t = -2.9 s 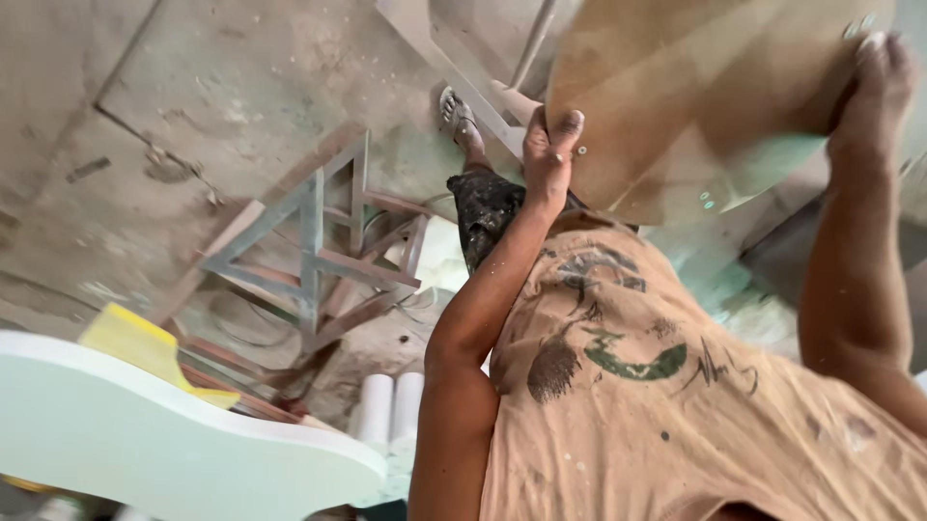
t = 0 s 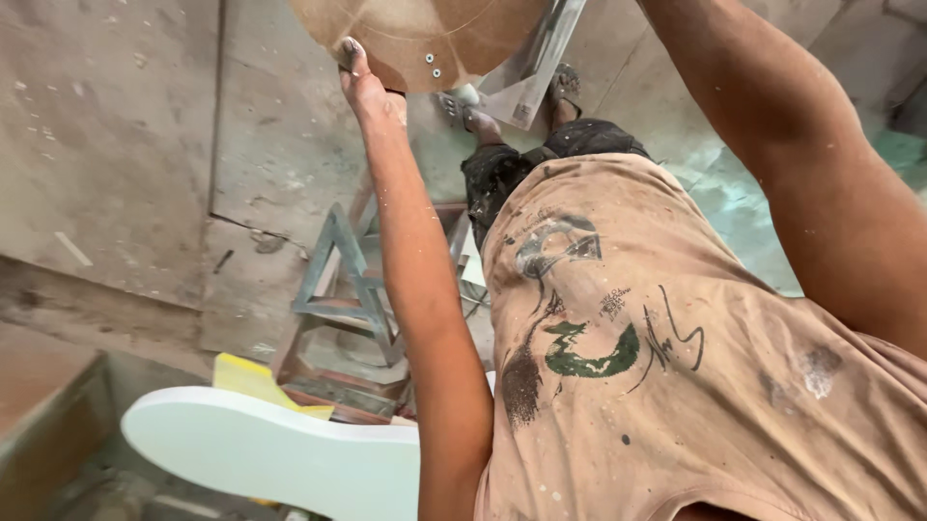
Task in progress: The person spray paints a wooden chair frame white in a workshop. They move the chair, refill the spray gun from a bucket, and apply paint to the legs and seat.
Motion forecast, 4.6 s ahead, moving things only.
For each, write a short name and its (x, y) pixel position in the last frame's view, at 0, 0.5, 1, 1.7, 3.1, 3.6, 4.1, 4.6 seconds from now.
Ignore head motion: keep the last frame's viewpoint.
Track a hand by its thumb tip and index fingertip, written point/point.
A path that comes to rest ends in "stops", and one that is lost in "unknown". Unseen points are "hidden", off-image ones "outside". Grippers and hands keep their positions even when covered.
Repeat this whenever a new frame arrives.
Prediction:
round-seat wooden stool: (420, 29) (446, 45) (496, 6) outside (482, 67) (471, 32) outside outside
left hand: (347, 29)/(346, 18) (378, 43)/(372, 40) (500, 120)/(484, 125) (394, 31)/(398, 39) (399, 85)/(394, 72) (375, 110)/(372, 103) (442, 230)/(442, 233) (528, 273)/(545, 278)

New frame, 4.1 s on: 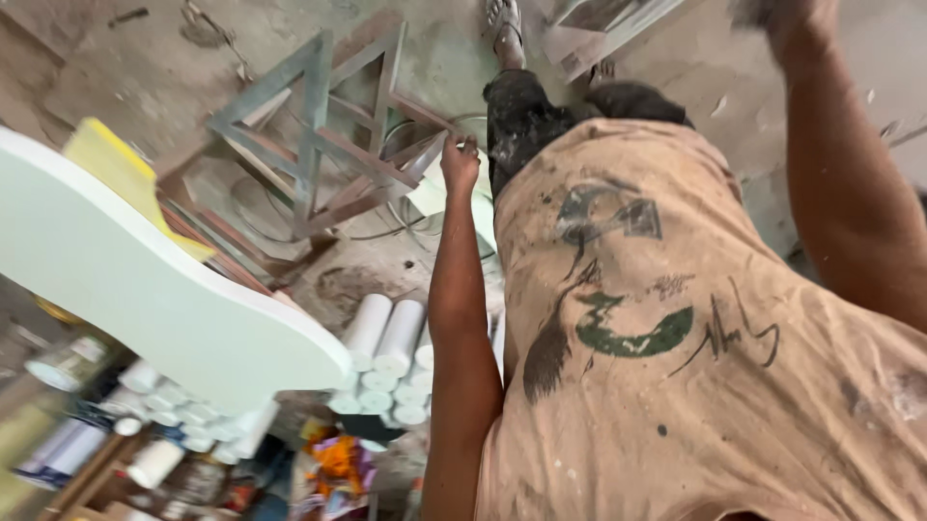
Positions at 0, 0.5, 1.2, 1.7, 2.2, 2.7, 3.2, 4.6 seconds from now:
grey triangular frame stand: (311, 130) (311, 130) (311, 130) (311, 130) (311, 130) (311, 130) (311, 130) outside
left hand: (474, 127)/(469, 131) (526, 221)/(535, 234) (527, 307)/(539, 305) (520, 308)/(528, 309) (493, 246)/(497, 241) (461, 244)/(465, 241) (330, 185)/(352, 186) (112, 3)/(132, 8)
right hand: outside (611, 102)/(619, 95) (516, 185)/(508, 172) (527, 149)/(528, 135) (439, 129)/(441, 114) (405, 143)/(402, 121) (378, 52)/(380, 22) outside

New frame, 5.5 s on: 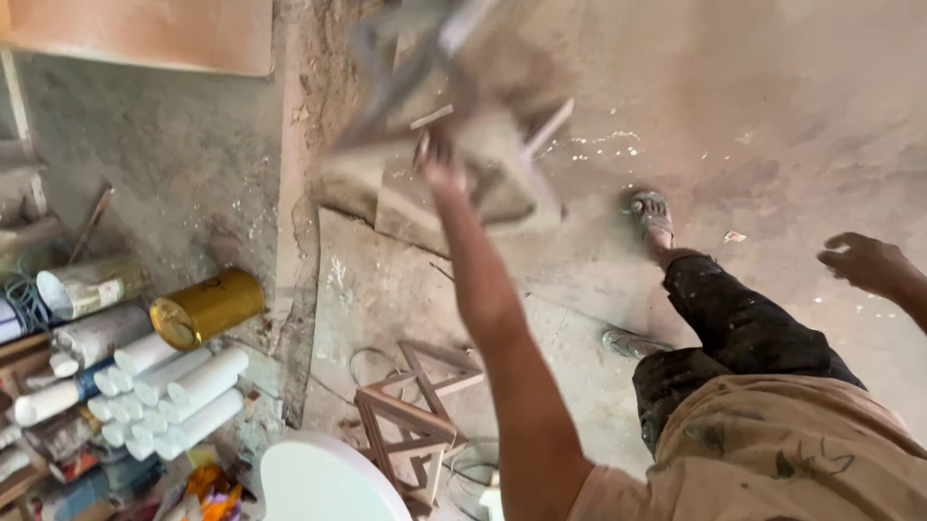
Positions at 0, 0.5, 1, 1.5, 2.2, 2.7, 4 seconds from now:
grey triangular frame stand: (442, 116) outside stops
left hand: (412, 123)/(422, 109) (594, 293)/(571, 274) (557, 363)/(558, 349) (487, 359)/(502, 361) (380, 354)/(391, 354) (179, 329)/(191, 333) (19, 329)/(35, 330)
right hand: (806, 247)/(819, 239) (731, 200)/(733, 193) (531, 179)/(538, 170) (423, 253)/(431, 235) (321, 224)/(333, 210) (191, 236)/(202, 224) outside

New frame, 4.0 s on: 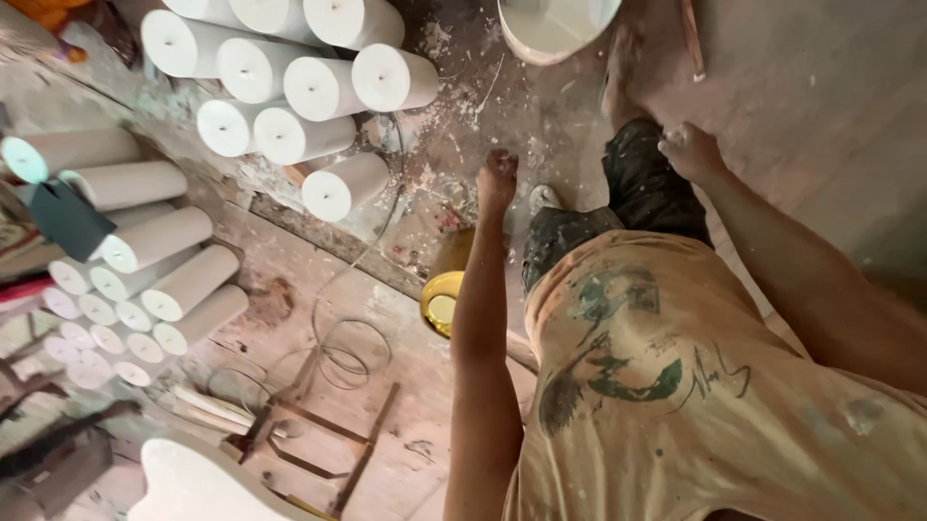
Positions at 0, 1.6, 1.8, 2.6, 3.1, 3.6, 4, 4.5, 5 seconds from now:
paint-streaked bucket: (558, 22) outside outside (593, 176) (657, 353) (657, 469) outside outside outside
spray gun with white cup: hidden hidden outside outside (495, 226) (453, 439) outside outside outside
left hand: (518, 144)/(506, 142) (619, 47)/(609, 54) (611, 25)/(612, 34) (649, 186)/(653, 181) (694, 349)/(691, 340) (670, 462)/(661, 453) outside/(589, 516) outside outside

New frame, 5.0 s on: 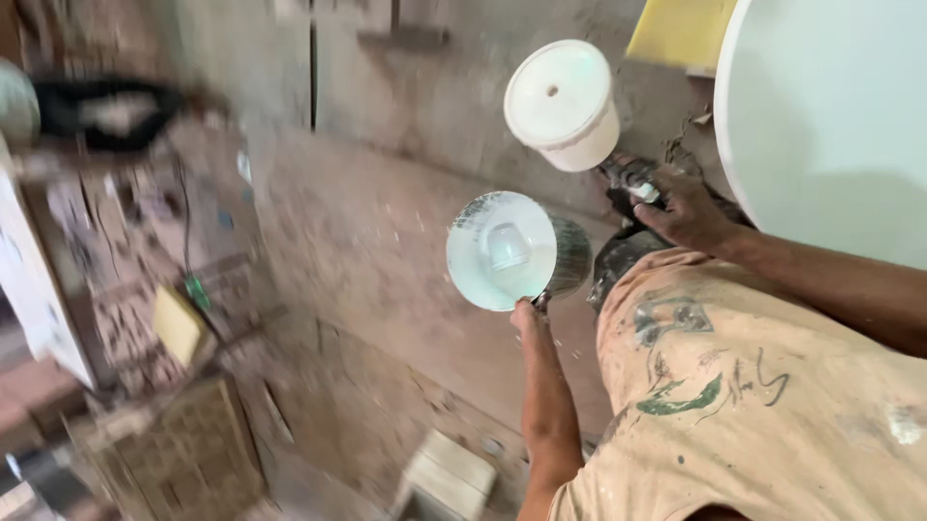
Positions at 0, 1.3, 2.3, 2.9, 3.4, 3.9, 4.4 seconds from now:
paint-streaked bucket: (510, 252) outside outside outside stops
spray gun with white cup: (591, 142) outside outside outside outside (500, 50) (516, 31)
left hand: (528, 286)/(528, 283) outside outside outside unknown
right hand: (639, 207)/(637, 186) outside outside outside outside/(502, 8) (460, 41)/(459, 49) (475, 27)/(476, 32)

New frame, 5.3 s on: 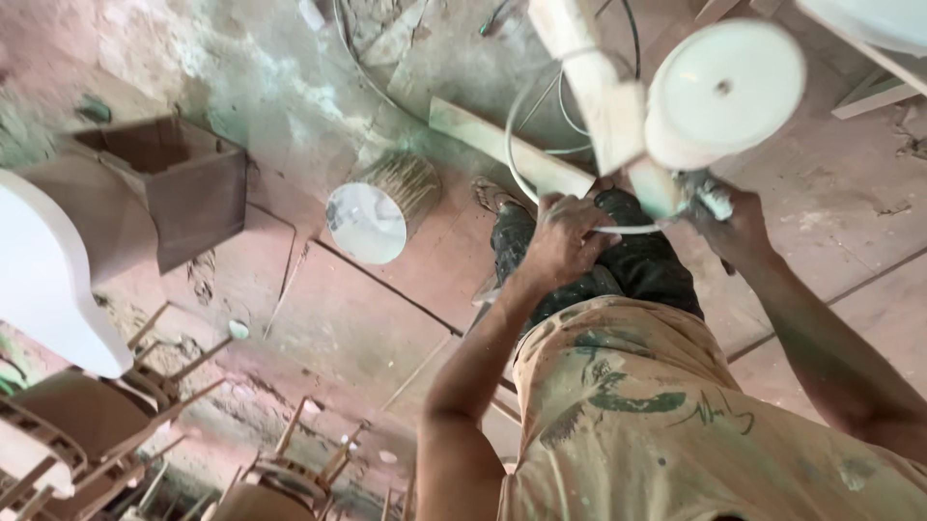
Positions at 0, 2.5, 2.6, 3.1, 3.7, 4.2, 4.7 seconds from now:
spray gun with white cup: (707, 145) (687, 256) (695, 226) (682, 120) (658, 162) (260, 290) (237, 143)
air hose: (558, 210) (598, 81) (565, 27) (528, 49) (517, 209) (396, 275) (281, 278)
pale foam strip: (597, 87) (552, 86) stops
left hand: (614, 236)/(606, 227) (565, 30)/(556, 23) (552, 31)/(543, 22) (501, 143)/(503, 103) (527, 222)/(527, 201) (384, 309)/(386, 243) (285, 296)/(258, 277)
right hand: (684, 207)/(687, 191) (670, 287)/(680, 292) (677, 263)/(688, 262) (655, 164)/(661, 148) (569, 238)/(571, 209) (234, 306)/(248, 295) (165, 109)/(220, 128)

